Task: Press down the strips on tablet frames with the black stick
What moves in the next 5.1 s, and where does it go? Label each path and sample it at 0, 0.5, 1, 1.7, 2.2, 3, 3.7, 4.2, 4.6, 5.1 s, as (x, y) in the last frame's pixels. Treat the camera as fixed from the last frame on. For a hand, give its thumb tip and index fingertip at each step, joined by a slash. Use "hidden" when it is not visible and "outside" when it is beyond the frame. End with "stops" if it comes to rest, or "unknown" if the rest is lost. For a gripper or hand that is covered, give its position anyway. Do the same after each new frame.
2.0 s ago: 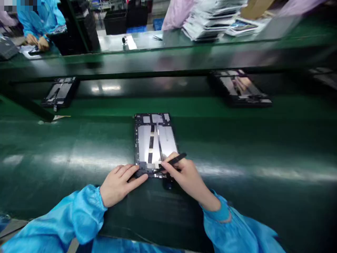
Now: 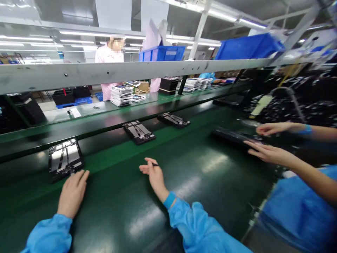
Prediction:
black stick tool: (153, 164) hidden hidden (141, 221) (114, 246) (114, 244) (113, 247) (113, 249) (130, 229) (127, 244)
open tablet frame: (66, 159) (49, 161) stops
open tablet frame: (139, 131) (138, 132) (127, 152) (97, 209) (96, 206) (97, 204) (98, 204) (100, 204) (101, 204) (102, 202)
left hand: (83, 182)/(87, 172) (135, 152)/(135, 142) (116, 161)/(112, 157) outside/(91, 235) outside/(100, 252) outside outside outside outside outside
right hand: (149, 160)/(145, 160) (153, 139)/(155, 136) (144, 156)/(143, 151) (129, 222)/(124, 208) (108, 245)/(98, 239) (106, 246)/(98, 236) (107, 246)/(98, 237) (108, 242)/(97, 236) (120, 229)/(110, 222) (114, 245)/(109, 249)

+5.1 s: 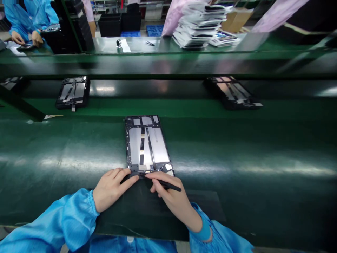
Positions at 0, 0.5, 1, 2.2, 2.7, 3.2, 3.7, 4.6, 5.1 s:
black stick tool: (165, 184) (169, 181) (163, 166) (167, 182) (159, 187) (154, 186) (153, 186) (151, 157) (146, 157)
left hand: (126, 181)/(137, 175) (125, 180)/(137, 175) (126, 181)/(137, 175) (125, 183)/(136, 177) (125, 182)/(135, 177) (126, 210)/(137, 206) (126, 208)/(137, 205) (127, 185)/(133, 180) (126, 183)/(133, 178)
right hand: (153, 178)/(146, 177) (158, 175)/(151, 175) (153, 167)/(154, 169) (156, 177)/(152, 174) (147, 184)/(143, 181) (144, 188)/(146, 189) (143, 188)/(148, 190) (140, 157)/(147, 157) (137, 159)/(141, 157)

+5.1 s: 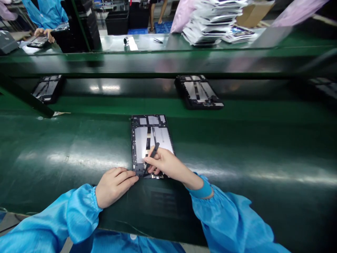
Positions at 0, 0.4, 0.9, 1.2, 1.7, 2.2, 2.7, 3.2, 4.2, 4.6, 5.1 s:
black stick tool: (152, 157) (151, 157) (158, 153) (165, 162) (167, 161) (167, 161) (168, 159) (175, 147) (182, 107) (188, 163) (150, 174)
open tablet frame: (152, 145) (151, 145) (151, 144) (151, 145) (152, 145) (153, 145) (154, 145) (151, 148) (74, 86) stops
open tablet frame: (199, 92) (199, 92) (199, 92) (199, 92) (199, 92) (199, 92) (199, 92) (199, 92) (163, 93) (155, 141) (151, 145)
left hand: (131, 182)/(138, 177) (131, 182)/(137, 178) (130, 182)/(141, 177) (130, 182)/(141, 177) (131, 181)/(142, 177) (132, 180)/(143, 175) (137, 182)/(149, 175) (140, 183)/(144, 177) (147, 111)/(146, 99) (134, 159)/(134, 145) (137, 163)/(137, 163)
right hand: (143, 158)/(147, 157) (142, 159)/(147, 158) (149, 153)/(154, 155) (157, 162)/(160, 166) (158, 162)/(162, 165) (157, 162)/(162, 165) (157, 159)/(164, 164) (176, 139)/(173, 145) (181, 105)/(186, 101) (180, 157)/(179, 148) (147, 167)/(140, 161)

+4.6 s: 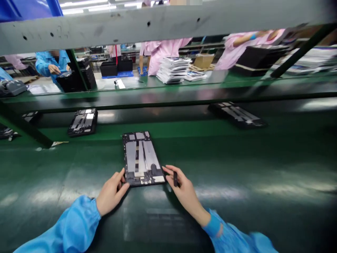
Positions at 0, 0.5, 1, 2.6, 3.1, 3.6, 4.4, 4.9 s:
black stick tool: (175, 179) (142, 193) (145, 191) hidden hidden hidden (155, 192) (161, 188)
open tablet frame: (142, 159) (136, 161) (135, 158) (134, 150) (138, 159) stops
left hand: (127, 181)/(127, 167) (130, 184)/(130, 184) (131, 190)/(133, 188) (129, 186)/(137, 181) (132, 189)/(136, 183) (130, 192)/(135, 186) (126, 197)/(133, 190) (127, 196)/(133, 190)
right hand: (167, 174)/(166, 166) (139, 186)/(132, 181) (137, 186)/(134, 182) unknown

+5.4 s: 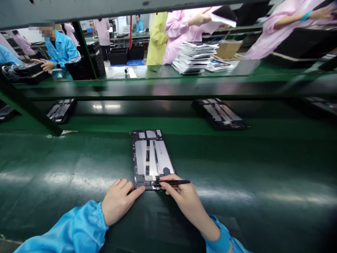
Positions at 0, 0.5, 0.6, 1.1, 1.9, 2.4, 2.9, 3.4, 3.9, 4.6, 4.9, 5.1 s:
black stick tool: (173, 183) (170, 181) (168, 179) (161, 168) (162, 200) (180, 186) (192, 190) (160, 205) (153, 214) (150, 214) (168, 186) (158, 168)
left hand: (136, 193)/(143, 187) (136, 193)/(143, 187) (136, 193)/(143, 187) (135, 192)/(143, 187) (135, 194)/(141, 189) (133, 194)/(141, 188) (138, 226)/(146, 215) (136, 241)/(143, 231) (129, 247)/(138, 236) (129, 248)/(138, 238) (129, 235)/(140, 230) (133, 205)/(139, 200)
right hand: (161, 182)/(159, 182) (159, 180)/(159, 184) (158, 178)/(159, 183) (152, 168)/(155, 171) (153, 196)/(150, 194) (170, 182)/(167, 178) (183, 186)/(176, 184) (152, 206)/(155, 206) (143, 216)/(146, 218) (141, 215)/(145, 221) (158, 185)/(161, 190) (149, 168)/(154, 170)

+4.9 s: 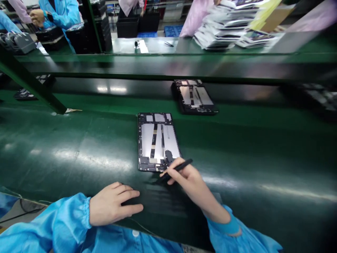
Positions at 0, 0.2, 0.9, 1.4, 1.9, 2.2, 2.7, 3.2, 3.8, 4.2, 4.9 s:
black stick tool: (175, 170) (166, 153) (158, 152) (158, 153) (158, 152) (171, 152) (172, 159) (173, 158) (172, 157) (177, 155) (137, 136)
open tablet frame: (158, 141) (158, 141) (158, 141) (158, 142) (158, 142) (158, 142) (158, 142) (158, 142) (158, 142) (158, 142) (110, 128)
left hand: (132, 207)/(142, 204) (137, 184)/(143, 180) (138, 177)/(144, 172) (137, 177)/(144, 172) (135, 176)/(146, 171) (135, 175)/(146, 170) (136, 175)/(146, 171) (136, 174)/(148, 171) (138, 175)/(149, 169) (139, 175)/(152, 169) (117, 152)/(121, 143)
right hand: (165, 168)/(166, 173) (156, 151)/(161, 154) (149, 153)/(153, 154) (150, 153)/(153, 154) (149, 153)/(154, 154) (162, 150)/(166, 153) (164, 157)/(167, 161) (164, 157)/(168, 161) (164, 157)/(167, 161) (168, 153)/(172, 158) (136, 132)/(130, 135)

